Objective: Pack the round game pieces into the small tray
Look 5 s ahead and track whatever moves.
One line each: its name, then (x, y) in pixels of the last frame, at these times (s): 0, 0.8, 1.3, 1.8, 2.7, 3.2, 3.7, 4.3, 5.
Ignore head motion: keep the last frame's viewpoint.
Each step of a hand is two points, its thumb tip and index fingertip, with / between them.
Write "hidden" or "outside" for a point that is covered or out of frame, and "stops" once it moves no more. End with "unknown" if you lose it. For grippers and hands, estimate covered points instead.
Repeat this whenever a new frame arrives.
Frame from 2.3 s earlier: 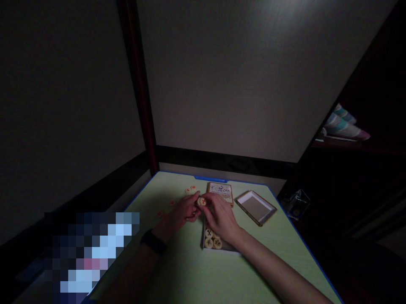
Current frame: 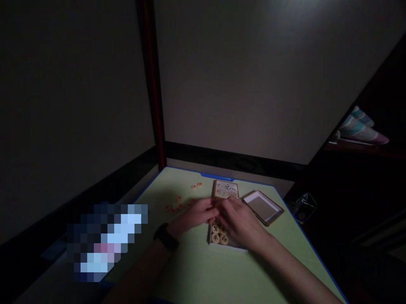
round wooden game piece: (200, 184) (200, 184) (200, 184) (199, 182) (211, 193) (238, 225) hidden hidden hidden
round wooden game piece: hidden hidden hidden hidden (206, 198) (209, 199) (210, 202) (219, 214) (234, 212)
round wooden game piece: hidden hidden hidden hidden (201, 199) hidden hidden (212, 210) (215, 211)
left hand: (226, 211)/(220, 216) (188, 180)/(185, 178) (184, 175)/(184, 182) (192, 182)/(190, 189) (207, 191)/(206, 194) (213, 199)/(211, 198) (214, 201)/(212, 200) (223, 216)/(221, 217) (224, 218)/(226, 214)
right hand: (218, 215)/(217, 213) (202, 207)/(200, 206) (194, 201)/(192, 203) (202, 185)/(199, 187) (211, 197)/(207, 193) (244, 233)/(234, 228) (239, 228)/(235, 227) (223, 224)/(220, 211) (234, 218)/(231, 213)

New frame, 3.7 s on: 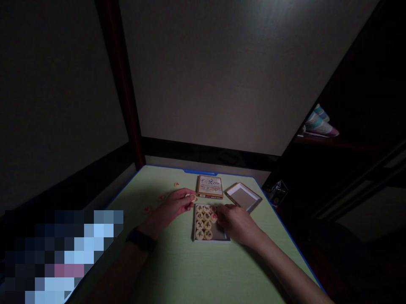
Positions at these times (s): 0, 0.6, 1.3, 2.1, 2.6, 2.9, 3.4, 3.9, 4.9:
round wooden game piece: (193, 198) (203, 210) (217, 206) (216, 214) (220, 218) hidden hidden hidden hidden
round wooden game piece: hidden (196, 207) (199, 208) hidden hidden hidden (177, 186) (173, 185) (184, 191)
left hand: (197, 198)/(196, 197) (206, 212)/(205, 212) (208, 214)/(210, 209) (187, 188)/(185, 186) (184, 188)/(183, 185) (183, 188)/(183, 184) (178, 184)/(180, 181) (177, 179)/(176, 179) (189, 181)/(189, 189)
right hand: (223, 221)/(219, 220) (208, 220)/(204, 206) (218, 212)/(215, 208) (225, 222)/(220, 223) (225, 221)/(220, 223) (224, 217)/(219, 221) (208, 208)/(206, 211) (187, 201)/(181, 195) (218, 229)/(212, 229)

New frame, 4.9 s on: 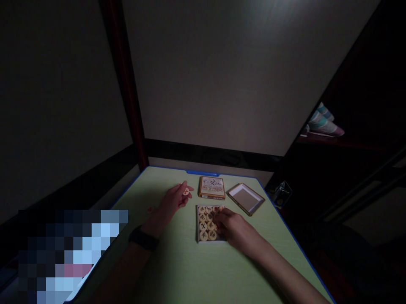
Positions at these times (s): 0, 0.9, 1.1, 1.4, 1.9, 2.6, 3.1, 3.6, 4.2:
round wooden game piece: (186, 192) (215, 212) (221, 225) (223, 226) (221, 226) (218, 225) hidden hidden hidden
round wooden game piece: (179, 185) (179, 185) (179, 185) (179, 185) (179, 185) (179, 185) (174, 183) (161, 192) hidden
left hand: (191, 182)/(192, 190) (206, 198)/(206, 206) (195, 190)/(195, 195) (195, 190)/(195, 195) (155, 172)/(156, 176) (163, 214)/(163, 207) (168, 210)/(168, 207) (166, 213)/(159, 204) (168, 193)/(166, 189)
right hand: (221, 230)/(214, 229) (215, 218)/(212, 213) (225, 229)/(216, 222) (223, 232)/(214, 222) (226, 231)/(214, 219) (217, 200)/(210, 200) (179, 188)/(176, 187) (165, 195)/(162, 195) (174, 197)/(168, 191)

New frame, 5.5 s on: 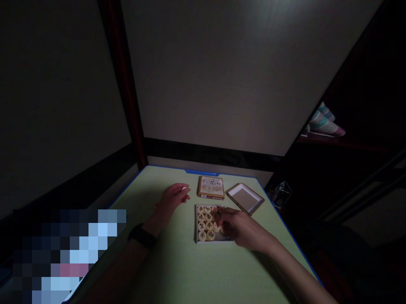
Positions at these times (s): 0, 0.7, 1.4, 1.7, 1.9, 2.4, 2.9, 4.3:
round wooden game piece: (185, 188) (197, 198) (223, 210) (225, 222) hidden hidden hidden hidden
round wooden game piece: (172, 204) (172, 204) (172, 204) (172, 204) (172, 204) (172, 204) (179, 202) (187, 196)
left hand: (192, 189)/(189, 188) (200, 196)/(199, 196) (205, 205)/(203, 203) (181, 188)/(178, 193) (169, 189)/(169, 195) (169, 213)/(167, 199) (173, 212)/(173, 201) (169, 202)/(171, 201)
right hand: (227, 229)/(217, 229) (219, 220)/(215, 215) (222, 218)/(220, 215) (232, 228)/(226, 228) (231, 228)/(226, 230) (229, 226)/(225, 228) (186, 207)/(178, 202) (190, 198)/(184, 191)

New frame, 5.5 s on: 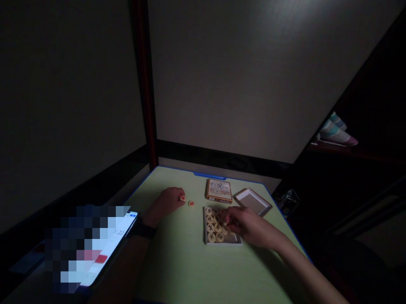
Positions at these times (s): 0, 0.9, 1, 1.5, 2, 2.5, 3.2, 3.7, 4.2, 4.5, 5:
round wooden game piece: (183, 198) (182, 197) (182, 197) (198, 196) (221, 213) (228, 236) (227, 237) (227, 238) hidden hidden hidden
left hand: (181, 201)/(183, 201) (182, 201)/(183, 201) (183, 201)/(184, 201) (199, 201)/(195, 194) (191, 201)/(193, 197) (191, 205)/(192, 202) stops
right hand: (229, 225)/(226, 225) (234, 235)/(228, 232) (233, 231)/(229, 230) (198, 203)/(193, 195) (218, 216)/(219, 215) (228, 238)/(223, 235) (227, 246)/(223, 237) (225, 244)/(223, 236) (231, 248)/(223, 233) stops

